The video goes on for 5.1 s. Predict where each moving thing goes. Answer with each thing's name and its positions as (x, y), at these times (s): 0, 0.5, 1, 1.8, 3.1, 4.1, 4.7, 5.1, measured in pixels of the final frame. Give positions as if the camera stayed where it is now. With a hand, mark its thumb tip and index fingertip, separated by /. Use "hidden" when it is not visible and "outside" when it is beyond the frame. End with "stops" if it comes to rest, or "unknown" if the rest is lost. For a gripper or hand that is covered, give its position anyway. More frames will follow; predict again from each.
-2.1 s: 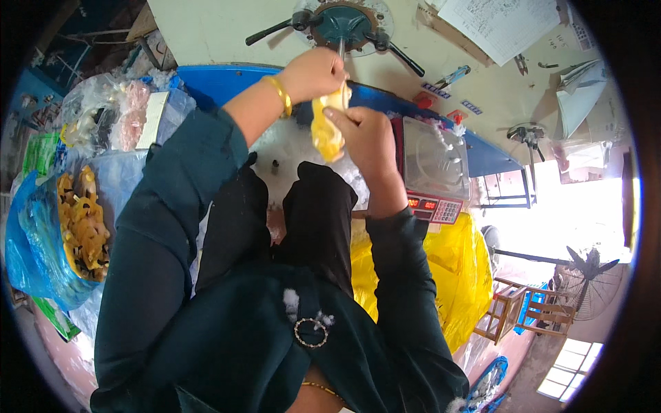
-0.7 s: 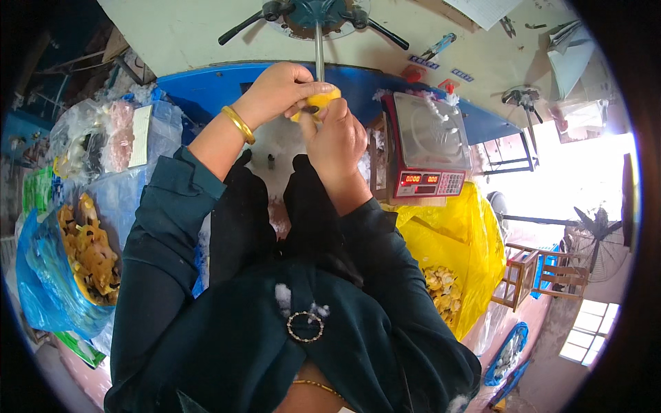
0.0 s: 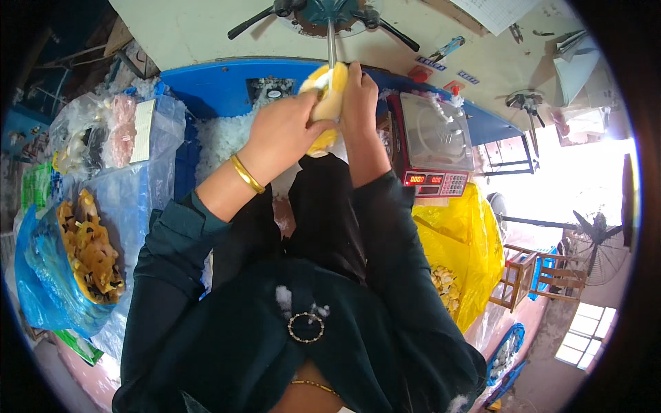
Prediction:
yellow plush toy: (323, 103) (324, 126) (327, 96) (324, 70) (317, 94) (329, 79) (323, 122) (430, 151)
left hand: (330, 125)/(315, 104) (315, 157)/(303, 139) (339, 120)/(329, 133) (346, 95)/(342, 96) (314, 81)/(315, 80) (341, 72)/(348, 75) (339, 116)/(346, 118) (299, 146)/(306, 160)
right hand: (355, 63)/(339, 79) (335, 122)/(330, 114) (341, 78)/(323, 78) (333, 49)/(326, 51) (345, 62)/(333, 63) (320, 60)/(314, 68) (337, 79)/(322, 89) (449, 140)/(448, 150)

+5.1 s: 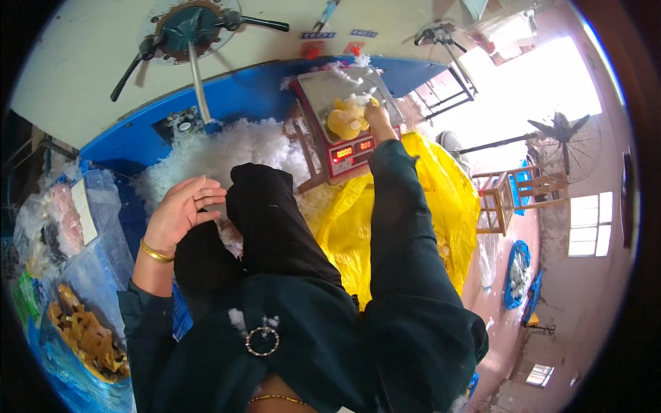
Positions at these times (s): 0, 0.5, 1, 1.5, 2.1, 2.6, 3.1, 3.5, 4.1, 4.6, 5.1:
yellow plush toy: (349, 118) (357, 124) (329, 133) (187, 91) (281, 122) hidden hidden hidden hidden hidden hidden
yellow plush toy: hidden hidden hidden hidden (66, 311) (70, 311) (110, 293) (159, 262) (194, 135) (184, 135) (213, 143)
left hand: (200, 176)/(213, 184) (188, 216)/(198, 217) (212, 221)/(220, 224) (217, 214)/(224, 217) (160, 228)/(164, 228) (84, 306)/(82, 309) (131, 247)/(139, 246) (191, 226)/(191, 216) (194, 124)/(192, 113) (187, 111)/(188, 101) (183, 100)/(181, 110)
right hand: (363, 99)/(366, 108) (380, 143)/(390, 121) (344, 141)/(343, 125) (221, 111)/(225, 101) (301, 135)/(294, 121) (392, 176)/(397, 169) (163, 229)/(149, 217) (213, 219)/(215, 212) (236, 113)/(244, 106) (218, 133)/(228, 125) (197, 162)/(212, 151)

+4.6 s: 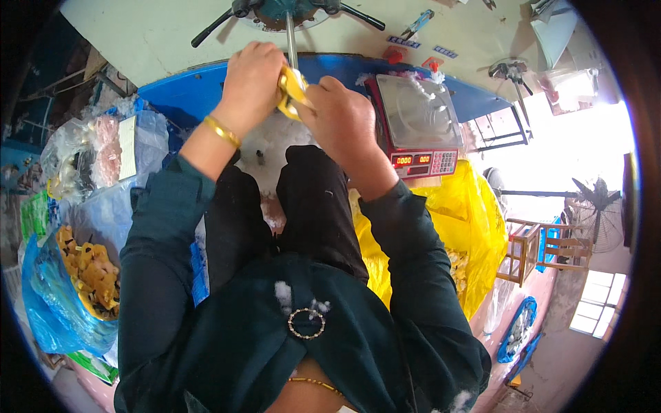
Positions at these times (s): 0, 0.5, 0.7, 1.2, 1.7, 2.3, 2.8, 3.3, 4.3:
yellow plush toy: (292, 93) (308, 112) (292, 97) (289, 102) (299, 89) (321, 88) (306, 88) (296, 76) (290, 85)
left hand: (278, 77)/(282, 68) (274, 65)/(269, 74) (267, 38)/(255, 52) (265, 48)/(262, 59) (270, 55)/(260, 68) (292, 81)/(280, 90) (303, 79)/(285, 98) (310, 111)/(286, 92) (291, 92)/(288, 111)
right hand: (305, 107)/(316, 102) (272, 129)/(287, 123) (258, 98)/(266, 96) (252, 106)/(270, 105) (260, 98)/(272, 94) (304, 85)/(312, 68) (287, 101)/(309, 105) (305, 38)/(294, 50) (303, 59)/(292, 63)

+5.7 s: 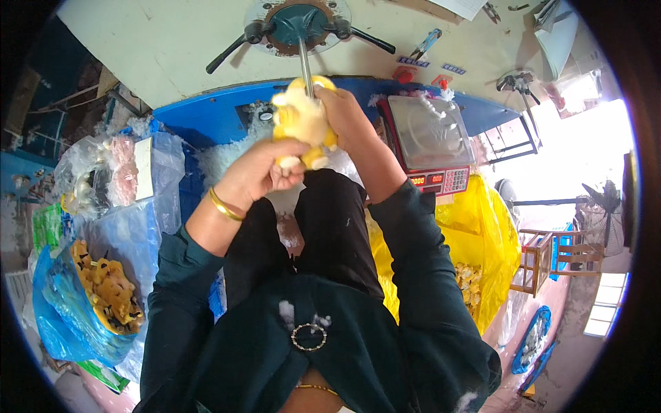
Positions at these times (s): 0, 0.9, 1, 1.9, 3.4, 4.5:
yellow plush toy: (304, 122) (304, 118) (303, 127) (310, 131) (417, 142) (419, 150)
left hand: (306, 140)/(308, 142) (292, 122)/(296, 118) (303, 128)/(308, 119) (317, 119)/(324, 118) (332, 184)/(324, 160) (271, 222)/(268, 216)
right hand: (312, 83)/(305, 91) (323, 87)/(311, 90) (317, 90)/(305, 95) (314, 85)/(299, 97) (435, 137)/(437, 143) (425, 165)/(423, 162)

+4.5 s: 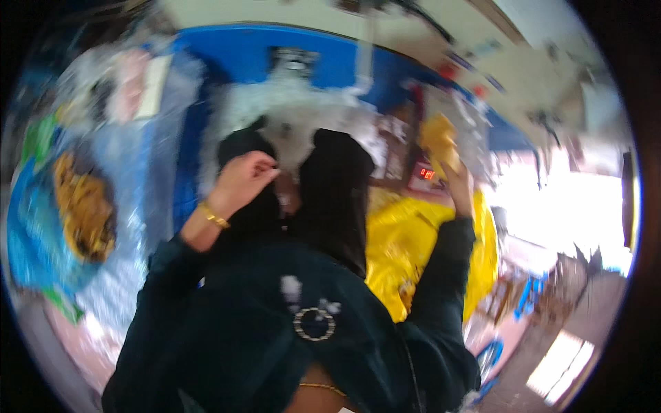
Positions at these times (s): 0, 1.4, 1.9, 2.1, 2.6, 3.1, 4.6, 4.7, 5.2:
yellow plush toy: hidden (78, 199) (130, 117) (228, 113) (303, 169) (330, 137) (348, 88) (351, 92) (360, 75)
left hand: (273, 172)/(271, 165) (105, 184)/(96, 181) (116, 132)/(116, 131) (213, 119)/(211, 112) (299, 157)/(307, 143) (330, 152)/(331, 138) (367, 35)/(349, 36) (367, 46)/(349, 49) (366, 64)/(341, 62)
right hand: (441, 160)/(439, 156) (467, 226)/(473, 227) (357, 161)/(353, 152) (244, 133)/(243, 120) (316, 154)/(316, 142) (346, 144)/(346, 129) (353, 70)/(367, 83) (350, 78)/(365, 87) (377, 74)/(375, 63)

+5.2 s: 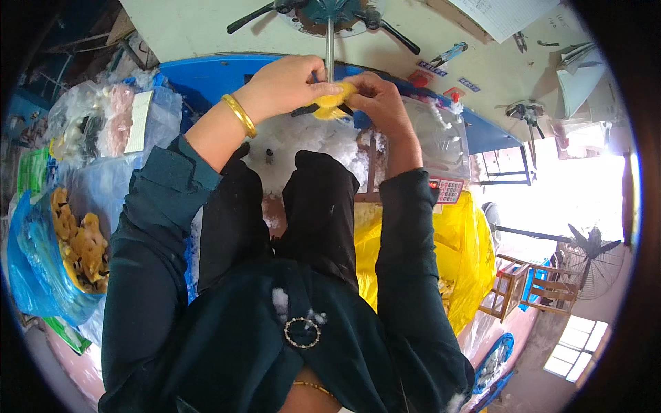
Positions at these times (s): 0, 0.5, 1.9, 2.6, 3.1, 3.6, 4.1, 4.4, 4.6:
yellow plush toy: (333, 100) (320, 111) (329, 124) (322, 72) (322, 65) (321, 68) (321, 78) (318, 103) (325, 111)
left hand: (336, 90)/(313, 90) (345, 96)/(321, 102) (310, 135)/(285, 125) (313, 103)/(311, 94) (346, 84)/(345, 84) (330, 73)/(317, 78) (316, 71)/(320, 67) (311, 107)/(313, 104) (338, 105)/(343, 102)
right hand: (349, 98)/(347, 86) (323, 115)/(335, 111) (345, 95)/(327, 93) (319, 57)/(315, 52) (330, 34)/(330, 43) (335, 36)/(324, 45) (349, 52)/(337, 57) (348, 73)/(336, 76) (329, 72)/(317, 74)

